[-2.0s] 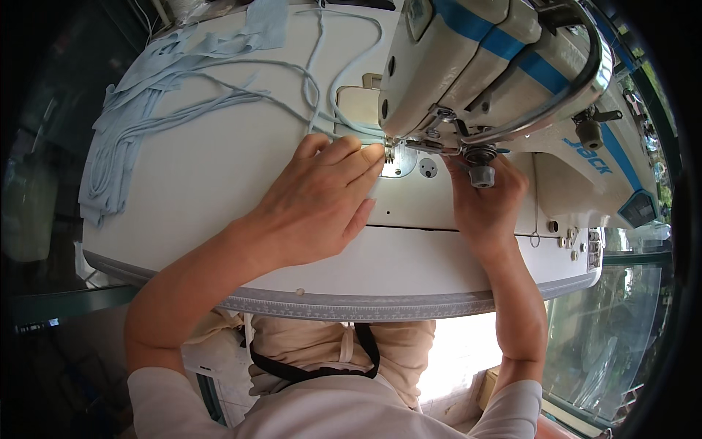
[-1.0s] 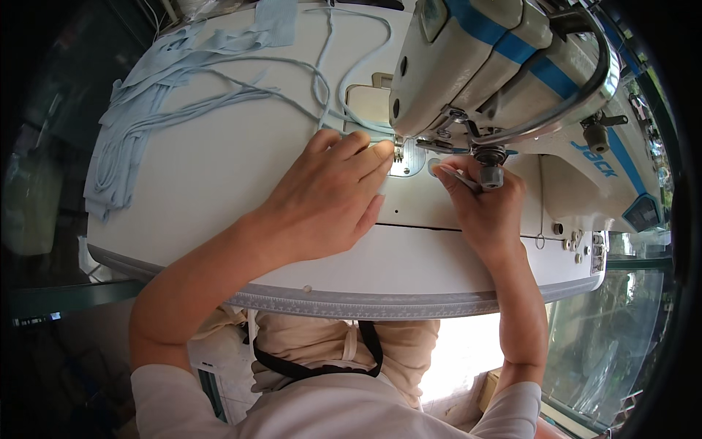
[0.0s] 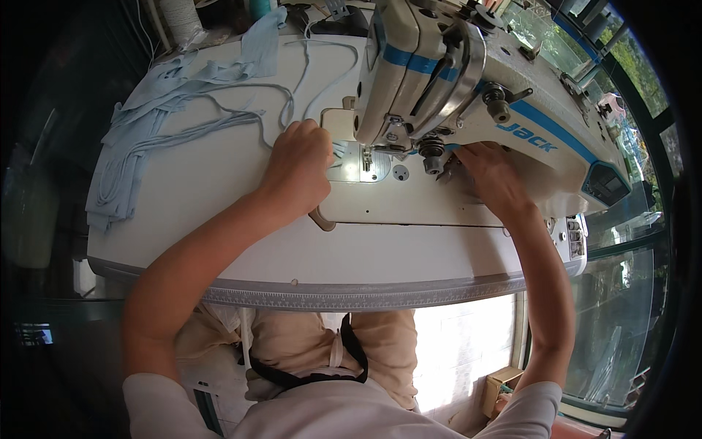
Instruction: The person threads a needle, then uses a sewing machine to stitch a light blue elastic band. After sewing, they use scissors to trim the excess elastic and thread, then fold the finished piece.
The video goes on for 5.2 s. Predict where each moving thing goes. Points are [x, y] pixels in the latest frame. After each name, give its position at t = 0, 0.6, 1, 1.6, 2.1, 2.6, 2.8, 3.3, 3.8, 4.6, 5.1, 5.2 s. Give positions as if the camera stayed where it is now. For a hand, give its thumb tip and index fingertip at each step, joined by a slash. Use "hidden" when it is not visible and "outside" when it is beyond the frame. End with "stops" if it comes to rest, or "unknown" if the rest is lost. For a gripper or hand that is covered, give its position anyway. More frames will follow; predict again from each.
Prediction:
thread snips: hidden [449, 232] [378, 290] [340, 276] [333, 268] [333, 266] [335, 267] [346, 280] stops
light blue fabric cord: [280, 89] [264, 139] [260, 164] [264, 167] [265, 169] [264, 168] [264, 168] [262, 170] [264, 180] [266, 188] stops
light blue fabric cord: [247, 113] [249, 151] [248, 172] stops
light blue fabric cord: [304, 71] [294, 142] [299, 155] stops
light blue fabric cord: [338, 77] [311, 119] [309, 135] stops
left hand: [321, 161]/[321, 157] [303, 239]/[298, 235] [289, 258]/[291, 254] [293, 261]/[296, 257] [299, 261]/[298, 257] [297, 261]/[300, 257] [297, 261]/[301, 259] [299, 268]/[302, 262] [302, 273]/[306, 273] [298, 268]/[294, 255] stops
right hand: [472, 163]/[458, 145] [466, 261]/[449, 226] [378, 308]/[372, 284] [349, 281]/[350, 261] [341, 277]/[342, 258] [342, 276]/[343, 257] [343, 276]/[344, 257] [347, 298]/[352, 275] [345, 295]/[350, 275] [336, 299]/[346, 260] stops

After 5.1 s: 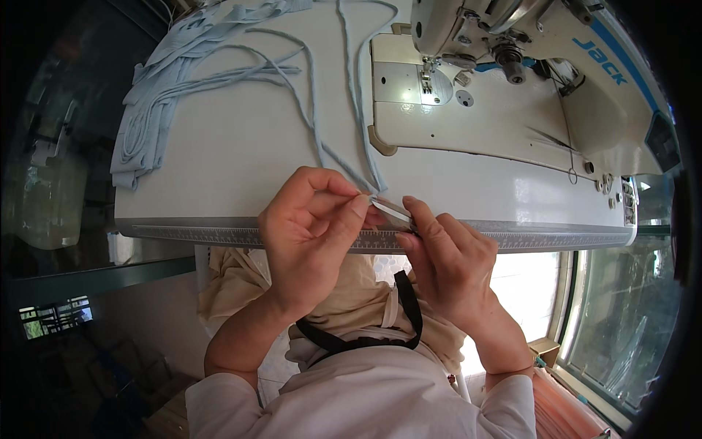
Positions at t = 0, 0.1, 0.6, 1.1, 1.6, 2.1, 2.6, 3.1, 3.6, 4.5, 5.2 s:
thread snips: [399, 217] [404, 216] [400, 216] [400, 216] [400, 216] [391, 206] [392, 205] [452, 196] [415, 207] [408, 203] [418, 212]
light blue fabric cord: [315, 110] [317, 109] [315, 109] [318, 103] [320, 97] [322, 97] [322, 97] [324, 123] stops
right hand: [398, 239]/[410, 195] [398, 238]/[411, 194] [400, 237]/[409, 198] [400, 236]/[408, 199] [402, 234]/[411, 193] [396, 222]/[405, 183] [399, 218]/[408, 179] [445, 214]/[461, 177] [421, 224]/[429, 188] [415, 221]/[422, 188] [418, 234]/[427, 194]

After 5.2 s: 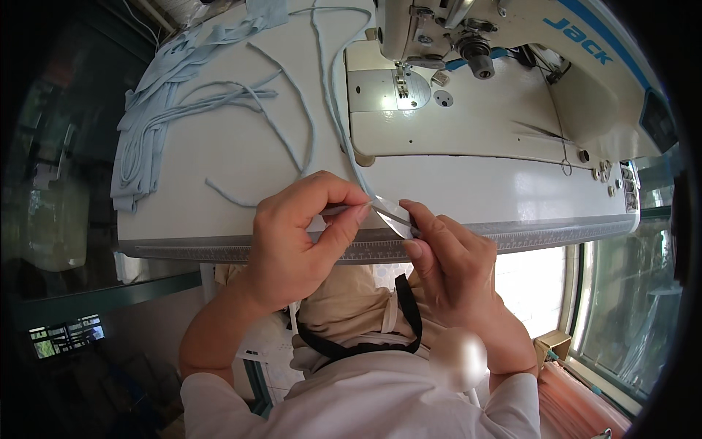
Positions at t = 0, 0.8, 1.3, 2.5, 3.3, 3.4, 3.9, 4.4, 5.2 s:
thread snips: [399, 221] [399, 225] [395, 227] [404, 194] [409, 184] [422, 175] [435, 190] [439, 211] [418, 201]
light blue fabric cord: [325, 86] [325, 86] [325, 86] [322, 89] [325, 93] [324, 92] [314, 96] stops
light blue fabric cord: [331, 66] [331, 66] [331, 66] [333, 73] [333, 78] [329, 76] [313, 50] [354, 82] [354, 89]
left hand: [350, 211]/[356, 203] [348, 214]/[360, 202] [350, 217]/[357, 206] [345, 181]/[355, 173] [358, 184]/[372, 175] [361, 165]/[368, 151] [254, 15]/[252, 10] [371, 177]/[383, 167] [384, 200]/[388, 198]
right hand: [401, 243]/[407, 202] [400, 250]/[408, 204] [397, 249]/[405, 208] [407, 216]/[419, 178] [414, 206]/[424, 168] [423, 198]/[437, 164] [424, 203]/[444, 169] [429, 234]/[441, 173] [428, 214]/[426, 173]

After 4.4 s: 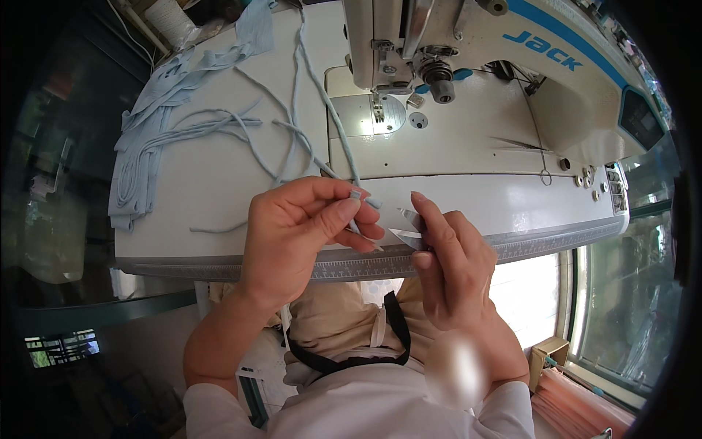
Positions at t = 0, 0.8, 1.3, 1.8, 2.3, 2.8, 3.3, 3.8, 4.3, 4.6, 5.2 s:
thread snips: [415, 229] [395, 221] [408, 224] [401, 222] [411, 233] [400, 231] [398, 230] [398, 231] [400, 229] [412, 219] [438, 216]
light blue fabric cord: [332, 110] [332, 118] [334, 117] [338, 118] [368, 129] [372, 131] [375, 130] [376, 131] [377, 132] [375, 131] [361, 115]
left hand: [348, 201]/[361, 191] [363, 221]/[367, 219] [357, 211]/[369, 213] [359, 215]/[371, 217] [357, 227]/[357, 224] [354, 234]/[356, 227] [355, 229]/[358, 227] [358, 232]/[361, 227] [360, 233]/[365, 230] [354, 232]/[359, 229] [368, 175]/[373, 165]
right hand: [408, 252]/[415, 194] [406, 233]/[401, 194] [412, 239]/[410, 198] [410, 237]/[405, 200] [414, 251]/[416, 210] [403, 251]/[406, 207] [404, 248]/[404, 209] [404, 247]/[403, 211] [406, 245]/[407, 208] [414, 237]/[418, 199] [436, 234]/[446, 194]

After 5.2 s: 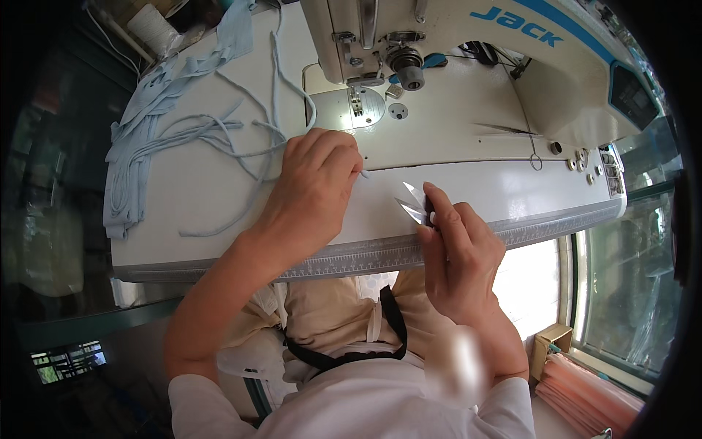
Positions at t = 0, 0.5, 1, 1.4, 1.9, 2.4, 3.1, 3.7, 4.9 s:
thread snips: [421, 209] [381, 194] [372, 189] [384, 189] [377, 197] [377, 200] [379, 201] [377, 202] [367, 199]
light blue fabric cord: [275, 121] [297, 123] [297, 122] [298, 123] [298, 125] [298, 126] [298, 127] [298, 125] [292, 128]
left hand: [348, 172]/[352, 161] [335, 186]/[347, 176] [345, 196]/[349, 191] [344, 197]/[348, 190] [338, 198]/[345, 186] [333, 200]/[347, 184] [332, 201]/[345, 183] [332, 200]/[345, 183] [335, 203]/[345, 200]
right hand: [421, 227]/[428, 185] [388, 217]/[386, 173] [384, 211]/[381, 169] [394, 212]/[393, 171] [389, 217]/[387, 177] [389, 219]/[388, 182] [389, 220]/[388, 185] [388, 218]/[387, 185] [379, 219]/[375, 179]

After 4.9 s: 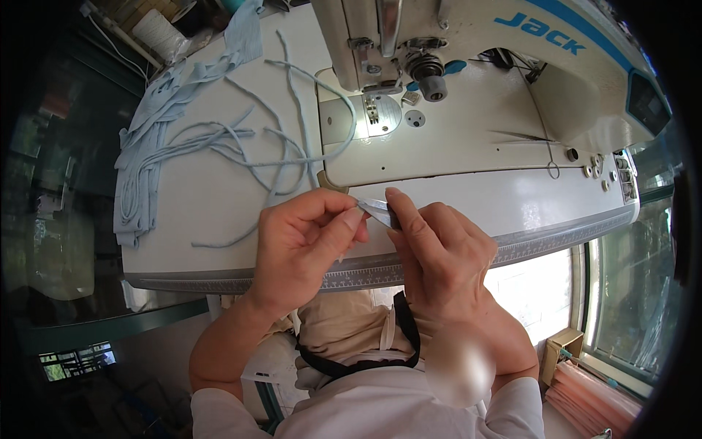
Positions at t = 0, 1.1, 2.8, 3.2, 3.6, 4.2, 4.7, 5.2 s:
thread snips: [384, 213] [389, 214] [498, 165] stops
light blue fabric cord: [305, 137] [306, 138] [170, 171] [106, 270] [82, 345] [169, 243] [120, 283] [116, 384]
light blue fabric cord: [354, 124] [354, 124] [354, 124] [354, 124] [214, 165] [128, 233] [81, 247] [103, 378]
left hand: [350, 215]/[360, 212] [347, 211]/[366, 218] [90, 93]/[109, 90] unknown
right hand: [394, 230]/[392, 191] [400, 232]/[397, 192] [337, 196]/[321, 171] [303, 170]/[298, 156] [235, 195]/[239, 186] [196, 214]/[204, 205] [234, 141]/[226, 136] [262, 118]/[266, 115]

